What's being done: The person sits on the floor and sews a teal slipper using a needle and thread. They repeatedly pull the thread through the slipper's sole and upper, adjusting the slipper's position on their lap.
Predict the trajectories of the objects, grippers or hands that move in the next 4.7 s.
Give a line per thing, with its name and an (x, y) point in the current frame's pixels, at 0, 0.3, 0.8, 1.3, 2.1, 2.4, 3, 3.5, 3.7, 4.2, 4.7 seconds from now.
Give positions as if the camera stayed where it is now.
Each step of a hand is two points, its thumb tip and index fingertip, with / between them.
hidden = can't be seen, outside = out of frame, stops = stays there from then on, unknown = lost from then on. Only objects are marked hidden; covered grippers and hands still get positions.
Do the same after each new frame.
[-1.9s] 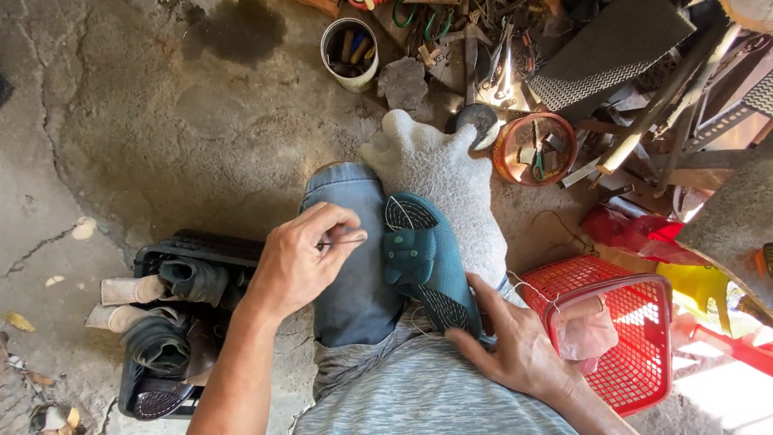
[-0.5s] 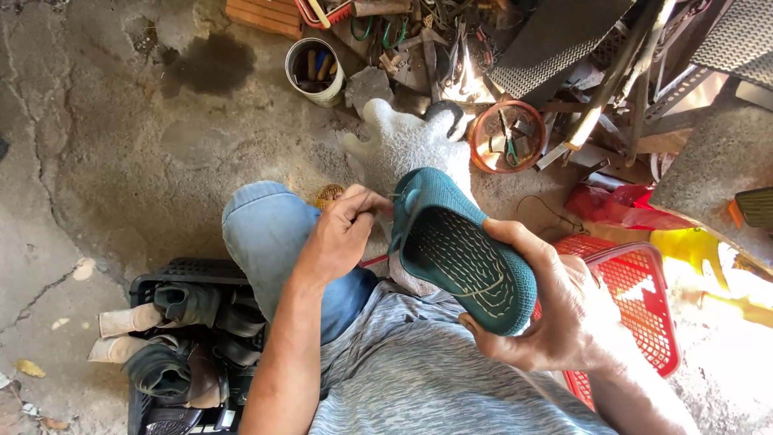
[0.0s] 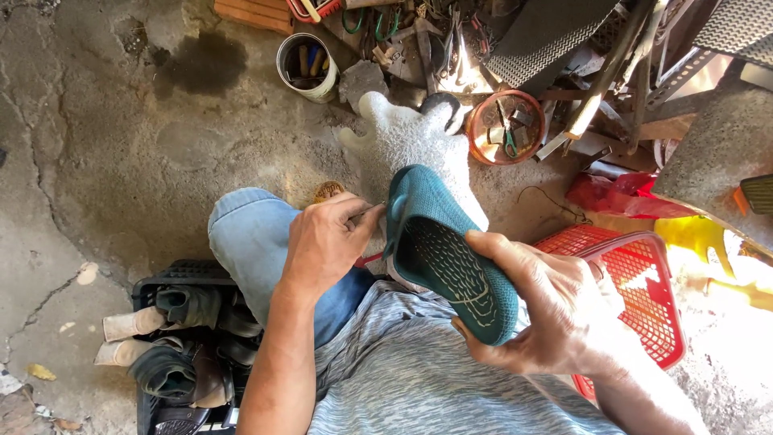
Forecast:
teal slipper: (449, 251) (443, 258) (461, 251) (371, 220) (394, 209) (396, 208) (368, 218) (371, 211) (378, 213) stops
wooden-handled sewing awl: (358, 217) (364, 225) (366, 220) (276, 216) (282, 221) (277, 223) (292, 229) (307, 232) (307, 231) (302, 228) (294, 230)
white sewing thread: hidden hidden (394, 195) (311, 193) (447, 183) (455, 154) (325, 205) (335, 211) (484, 248) (493, 234) (330, 199)
left hand: (381, 208)/(358, 233) (391, 223)/(389, 215) (397, 214)/(394, 208) (293, 209)/(296, 214) (291, 209)/(291, 211) (286, 213)/(291, 214) (299, 214)/(300, 216) (309, 217)/(313, 218) (314, 214)/(319, 214) (314, 217)/(318, 219) (310, 215)/(312, 215)
right hand: (463, 322)/(480, 235) (456, 324)/(470, 244) (476, 321)/(496, 233) (388, 282)/(387, 219) (469, 198)/(451, 179) (521, 146)/(509, 145) (403, 299)/(371, 184) (395, 291)/(414, 247) (433, 217)/(452, 214) (456, 264)/(425, 201) (420, 285)/(426, 248)

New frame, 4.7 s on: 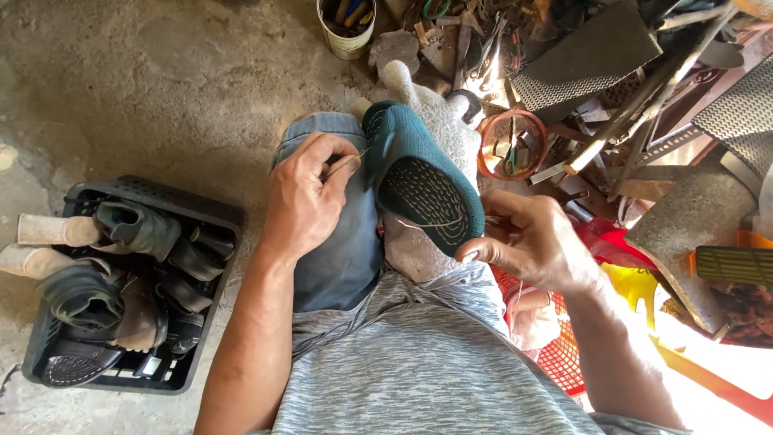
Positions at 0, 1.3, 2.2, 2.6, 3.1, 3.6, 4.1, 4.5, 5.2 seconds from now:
teal slipper: (422, 179) (468, 224) (472, 222) (479, 219) (467, 216) (371, 225) (377, 217) (355, 217) (364, 221)
wooden-handled sewing awl: (331, 169) (409, 249) (415, 237) (415, 232) (362, 223) (315, 215) (339, 196) hidden hidden
white sewing thread: (366, 151) hidden hidden hidden hidden (478, 268) (478, 268) (418, 187) (395, 183)
left hand: (353, 159)/(355, 159) (420, 257)/(435, 224) (419, 248)/(432, 215) (418, 238)/(436, 213) (429, 217)/(424, 202) (336, 209)/(335, 169) (364, 193)/(364, 148) (350, 216)/(338, 133) (352, 209)/(354, 137)
right hand: (461, 259)/(463, 227) (439, 267)/(512, 212) (444, 266)/(518, 211) (455, 260)/(525, 203) (447, 262)/(449, 258) (394, 315)/(406, 206) (408, 258)/(412, 197) (530, 196)/(538, 187) (429, 195)/(416, 184)

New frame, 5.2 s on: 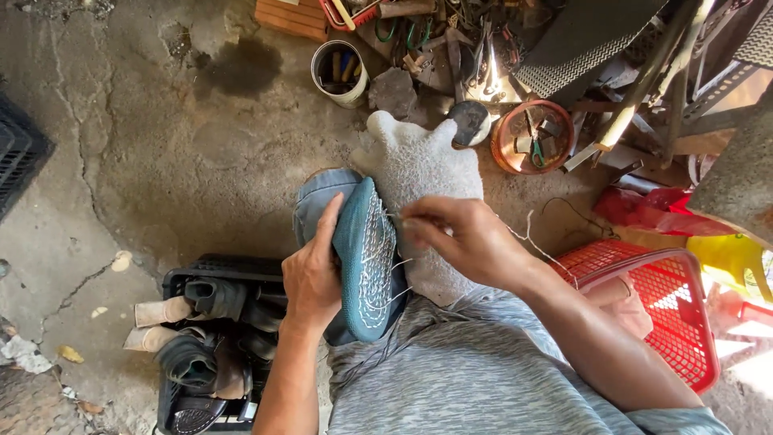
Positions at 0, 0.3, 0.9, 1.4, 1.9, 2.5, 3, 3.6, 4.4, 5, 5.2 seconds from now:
teal slipper: (365, 261) (359, 248) (367, 248) (391, 244) (391, 244) (399, 249) (413, 256) (415, 249) (418, 244) stops
wooden-handled sewing awl: hidden hidden (316, 270) (316, 288) (336, 285) (354, 281) (345, 276) (336, 270) (332, 263) stops
white sewing thread: (396, 216) (391, 214) (387, 208) (369, 248) (362, 260) (377, 246) (397, 248) (411, 239) stops
left hand: (354, 252)/(337, 192) (348, 251)/(322, 186) (340, 273)/(281, 249) (339, 281)/(327, 287) (350, 277)/(352, 258) (363, 272)/(370, 261) (379, 252)/(378, 270) (378, 237)/(382, 237) (377, 233)/(379, 231) stops
right hand: (409, 228)/(398, 219) (399, 229)/(384, 194) (408, 211)/(396, 200) (478, 235)/(458, 247) (462, 310)/(444, 280) (414, 296)/(411, 239) (428, 302)/(440, 252) (426, 302)/(437, 251) (428, 296)/(437, 247) stops

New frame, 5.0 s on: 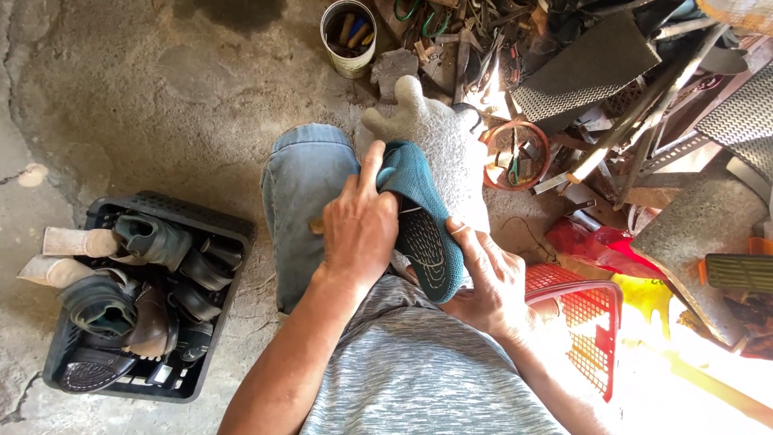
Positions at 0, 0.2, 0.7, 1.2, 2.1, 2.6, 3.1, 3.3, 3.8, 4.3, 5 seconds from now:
teal slipper: (422, 221) (418, 220) (403, 212) (404, 217) (404, 217) (404, 217) (416, 211) (421, 214) (417, 210) (424, 207) (422, 205)
wooden-handled sewing awl: (322, 225) (320, 223) (349, 225) (334, 221) (338, 227) (329, 247) (319, 268) (352, 245) (348, 239) (356, 241) (368, 244)
white sewing thread: (412, 210) (412, 210) (466, 205) (523, 199) (431, 186) (364, 211) (366, 224) (381, 212) (369, 215) (378, 219) (368, 215)
left hand: (376, 204)/(379, 204) (376, 202)/(379, 202) (365, 226)/(363, 218) (354, 220)/(356, 221) (360, 218)/(368, 221) (352, 220)/(361, 212) (349, 266)/(330, 236) (370, 230)/(366, 226) (367, 229)/(366, 237) (348, 256)/(354, 227) (387, 250)/(388, 216)
right hand: (422, 276)/(452, 221) (421, 276)/(449, 223) (417, 256)/(425, 208) (632, 185)/(613, 214) (470, 172)/(465, 210) (487, 208)/(448, 204) (449, 246)/(442, 217) (450, 251)/(452, 248) (452, 250)/(460, 270) (463, 226)/(475, 255) (452, 235)/(432, 258)

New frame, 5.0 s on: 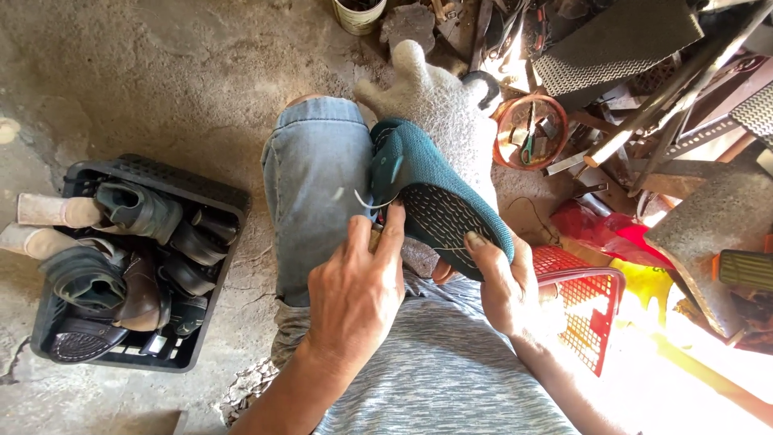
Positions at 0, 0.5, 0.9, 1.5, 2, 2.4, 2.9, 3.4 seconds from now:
teal slipper: (437, 197) (443, 190) (436, 197) (412, 192) (385, 206) (370, 211) (384, 209) (376, 208)
wooden-handled sewing awl: (373, 236) (371, 228) (362, 207) (344, 200) (327, 193) (318, 200) (326, 201) (333, 202)
white sewing thread: (372, 203) (372, 203) (372, 203) (372, 203) (515, 221) (554, 207) (523, 218) (525, 222)
left hand: (393, 243)/(397, 207) (394, 242)/(398, 202) (384, 223)/(394, 188) (375, 199)/(378, 191) (353, 198)/(334, 183) (334, 194)/(334, 188) (344, 201)/(357, 114) (357, 209)/(337, 133)
right hand: (470, 234)/(444, 256) (478, 219)/(454, 247) (466, 233)/(442, 237) (423, 251)/(434, 190) (521, 191)/(518, 177) (430, 194)/(430, 175) (427, 175)/(417, 158) (438, 184)/(438, 138)

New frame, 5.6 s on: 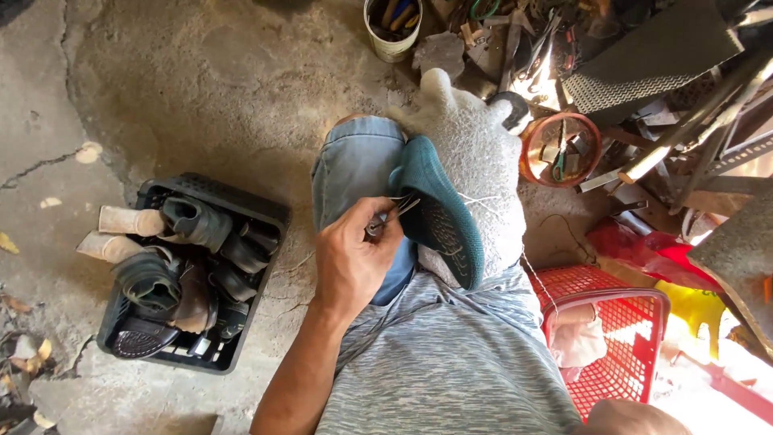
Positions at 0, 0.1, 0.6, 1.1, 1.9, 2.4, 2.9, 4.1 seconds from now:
teal slipper: (440, 211) (440, 211) (441, 212) (452, 212) (460, 212) (473, 206) (483, 193) (474, 201)
wooden-handled sewing awl: (378, 222) (380, 222) (366, 227) (374, 229) (418, 243) (430, 237) (418, 237) (417, 230)
white sewing thread: (477, 201) (479, 201) (409, 208) (531, 183) (436, 240) (451, 239) (443, 206) hidden
left hand: (394, 213)/(399, 210) (395, 217)/(399, 214) (399, 228)/(401, 229) (398, 236)/(397, 249) (439, 253)/(444, 250) (451, 248)/(457, 246) (402, 264)/(408, 231) (430, 246)/(437, 205)

